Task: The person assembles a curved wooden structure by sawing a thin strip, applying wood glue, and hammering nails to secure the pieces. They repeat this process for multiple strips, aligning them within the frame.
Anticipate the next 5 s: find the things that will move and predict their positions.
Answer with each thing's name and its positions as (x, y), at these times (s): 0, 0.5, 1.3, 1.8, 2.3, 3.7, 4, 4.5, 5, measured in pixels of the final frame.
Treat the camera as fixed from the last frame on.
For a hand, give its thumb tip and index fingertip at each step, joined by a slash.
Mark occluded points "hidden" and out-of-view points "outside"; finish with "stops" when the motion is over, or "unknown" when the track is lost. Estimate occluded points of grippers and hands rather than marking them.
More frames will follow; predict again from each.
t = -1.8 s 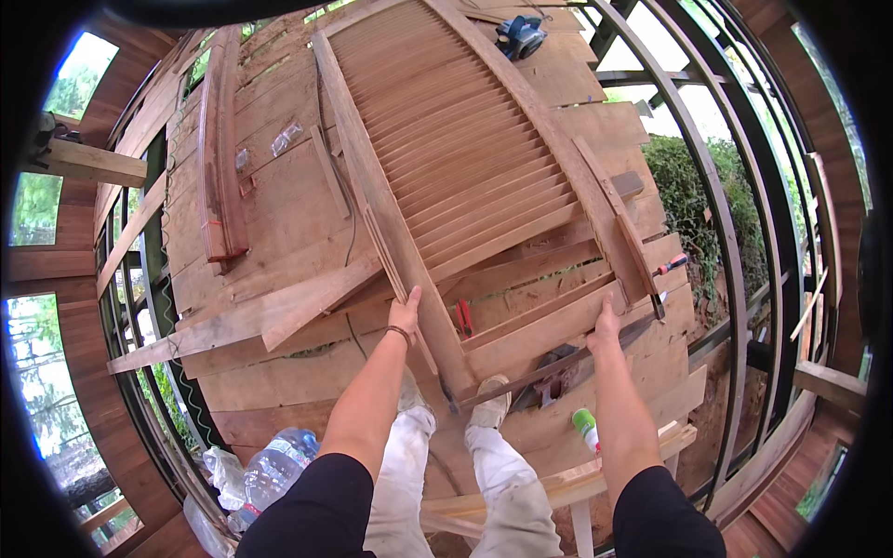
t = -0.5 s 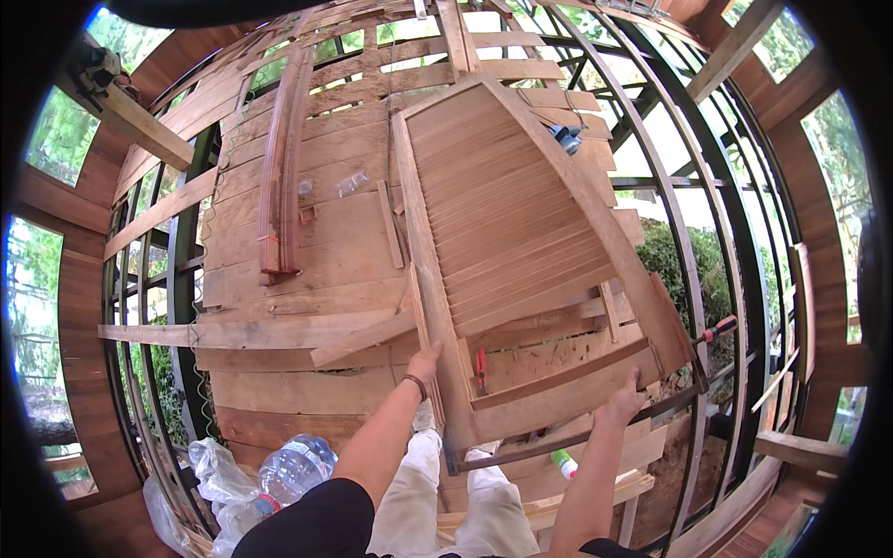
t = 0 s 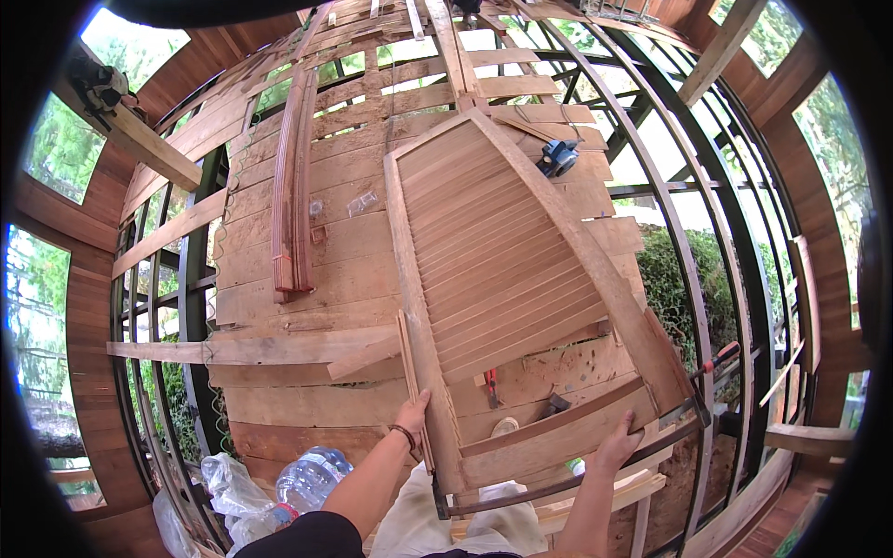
louvered wooden shutter with bar clamp: (505, 279) (497, 292) (486, 317) (481, 310) (479, 329) stops
bundle of thin wooden strips: (413, 388) (418, 393) (422, 402) (419, 401) (436, 402) (356, 435) (384, 449) (392, 446) (415, 397)
left hand: (426, 388)/(434, 394) (432, 398)/(434, 404) (435, 404)/(432, 408) (433, 408)/(429, 410) (447, 427)/(439, 430) (349, 419)/(363, 422) (387, 441)/(391, 439) (396, 443)/(395, 443) (420, 394)/(424, 388)
right hand: (632, 411)/(631, 412) (617, 419)/(614, 418) (598, 416)/(584, 421) (581, 417)/(569, 422) (533, 436)/(541, 434) (509, 517)/(508, 520) (496, 542)/(496, 544) (439, 541)/(427, 548) (454, 540)/(462, 549)

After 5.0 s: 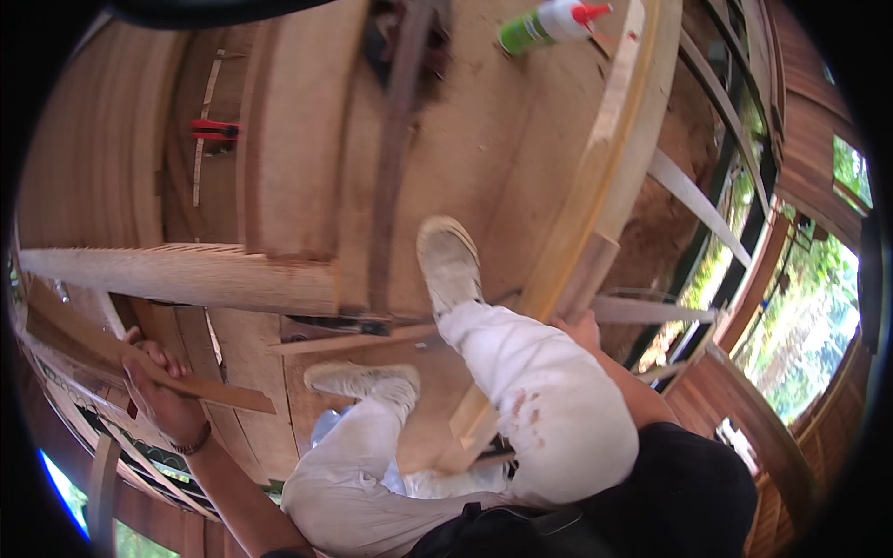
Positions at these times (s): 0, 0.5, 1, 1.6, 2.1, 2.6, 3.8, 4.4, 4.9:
bundle of thin wooden strips: (139, 363) (152, 381) (153, 375) (152, 363) (115, 399) (80, 432) (79, 384) (74, 371) (72, 361)
hand saw with reddish-brown handle: (407, 42) (450, 33) (492, 27) hidden hidden hidden (163, 539) (157, 524) (166, 533)
left hand: (123, 361)/(135, 329) (149, 363)/(146, 369) (144, 352)/(137, 356) (142, 334)/(133, 336) (98, 384)/(97, 387) (67, 432)/(73, 422) (80, 362)/(84, 362) (107, 341)/(100, 343) (104, 332)/(99, 336)
right hand: (552, 321)/(577, 313) (421, 56)/(410, 33) (503, 24)/(500, 20) outside unknown

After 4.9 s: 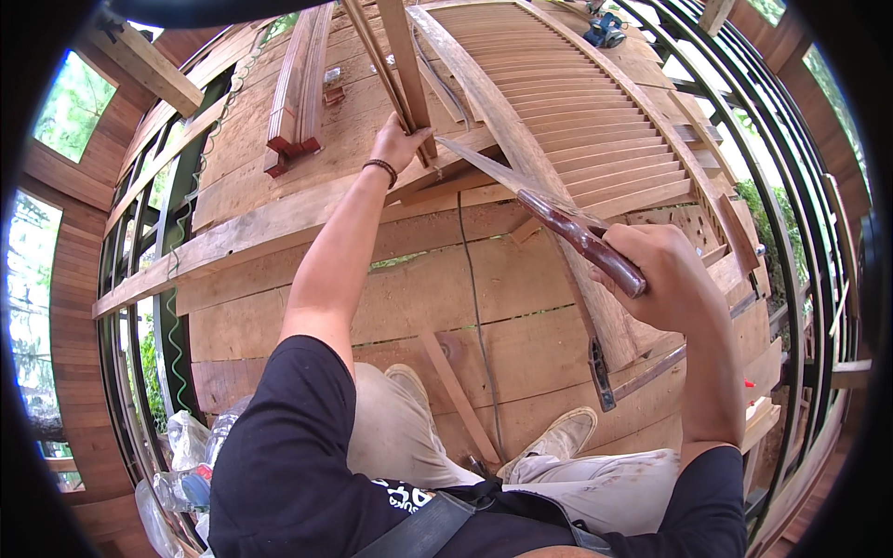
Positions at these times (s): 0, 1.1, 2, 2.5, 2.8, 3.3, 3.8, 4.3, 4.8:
hand saw with reddish-brown handle: (537, 204) (551, 209) (536, 234) (587, 169) (598, 147) (588, 152) (584, 162) (576, 165) (569, 170)
left hand: (429, 129)/(415, 119) (439, 133)/(416, 130) (436, 131)/(413, 129) (436, 131)/(417, 130) (438, 132)/(417, 130) (430, 93)/(416, 87) (424, 51)/(403, 57) (417, 46)/(406, 56) (404, 42)/(399, 62)
right hand: (600, 275)/(617, 265) (619, 274)/(639, 268) (609, 311)/(612, 303) (658, 262)/(674, 254) (660, 239)/(676, 231) (651, 240)/(665, 233) (646, 244)/(656, 234) (645, 246)/(652, 233) (639, 247)/(646, 234)

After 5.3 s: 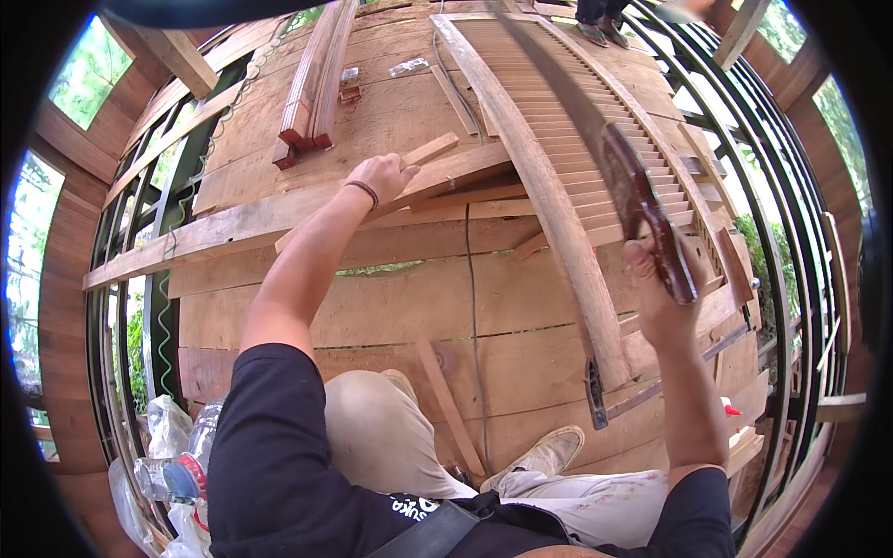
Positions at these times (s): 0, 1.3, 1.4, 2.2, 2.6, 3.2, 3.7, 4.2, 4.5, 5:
bundle of thin wooden strips: (377, 181) (376, 195) (377, 198) (383, 191) (380, 191) (379, 190) (379, 193) (369, 200) stops
hand saw with reddish-brown handle: (607, 139) (477, 184) (481, 187) (493, 201) (492, 203) (492, 205) (486, 218) (478, 226) (480, 211) (477, 208)
left hand: (416, 166)/(395, 171) (424, 186)/(401, 189) (427, 188)/(404, 191) (430, 180)/(408, 184) (425, 181)/(400, 184) (426, 181)/(402, 184) (445, 172)/(433, 174) (439, 179)/(436, 172) (442, 166)/(434, 171) (449, 193)/(442, 179)
right hand: (628, 244)/(633, 244) (501, 274)/(509, 288) (504, 276)/(511, 290) (504, 275)/(512, 290) (497, 280)/(507, 293) (499, 281)/(509, 296) (497, 293)/(503, 305) (481, 302)/(485, 301) (477, 279)/(481, 285) (480, 268)/(484, 268)

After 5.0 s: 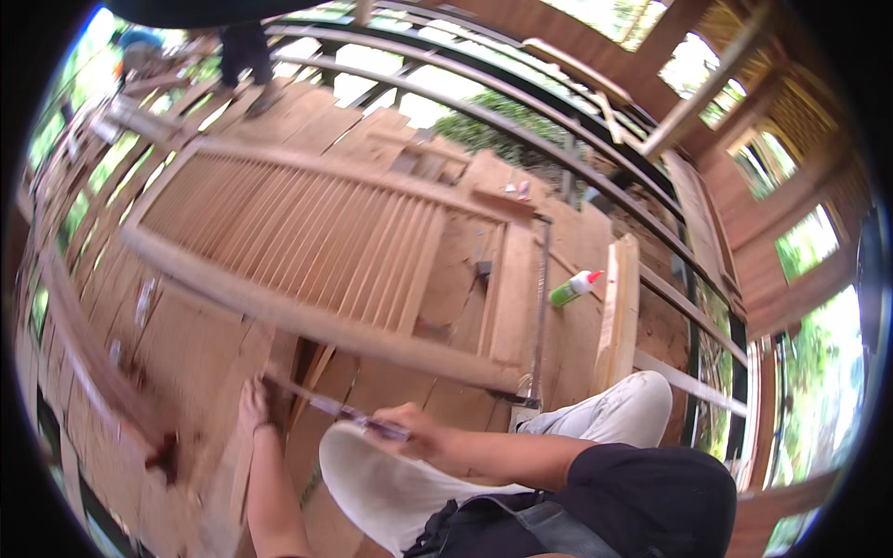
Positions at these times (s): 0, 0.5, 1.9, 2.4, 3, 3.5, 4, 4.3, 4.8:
hand saw with reddish-brown handle: (332, 406) (322, 397) (305, 380) (312, 381) (351, 406) (354, 405) (345, 399) (313, 383) (346, 402)
left hand: (282, 386)/(266, 380) (270, 375)/(268, 383) (274, 370)/(276, 380) stops
right hand: (381, 437)/(382, 433) (380, 437)/(392, 440) (370, 426)/(375, 426) (376, 426)/(385, 427) (409, 443)/(415, 441) (411, 442)/(415, 441) (408, 439)/(410, 438) (375, 422)/(389, 425) (412, 448)/(421, 449)

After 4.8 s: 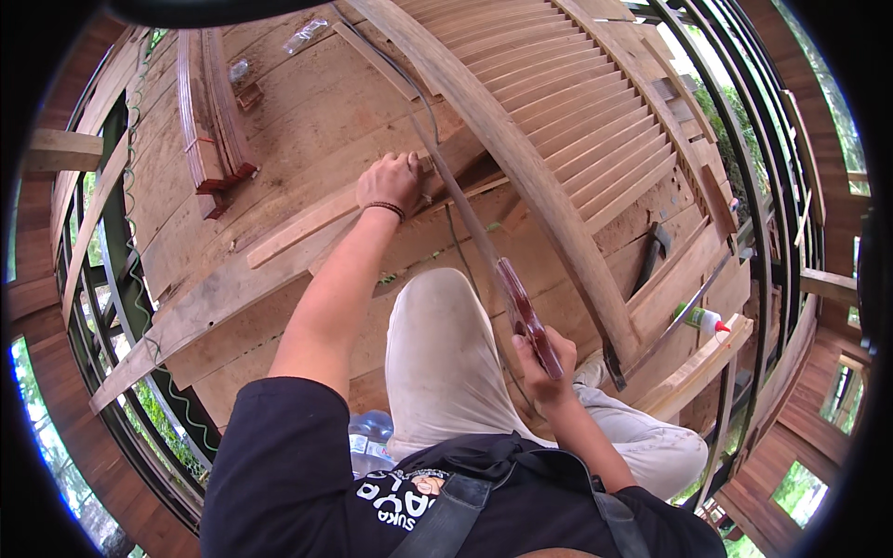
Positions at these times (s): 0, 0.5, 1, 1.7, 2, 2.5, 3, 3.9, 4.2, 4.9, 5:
hand saw with reddish-brown handle: (486, 246) (464, 198) (450, 176) (476, 225) (479, 220) (492, 274) (477, 251) (489, 243) (478, 201) (460, 218) (458, 187)
right hand: (515, 338)/(521, 344) (495, 291)/(500, 294) (482, 271)/(485, 272) (519, 321)/(516, 320) (519, 320)/(519, 319) (513, 343)/(514, 339) (505, 322)/(508, 321) (521, 327)/(522, 327) (497, 282)/(504, 293) (477, 293)/(480, 302) (482, 267)/(486, 279)

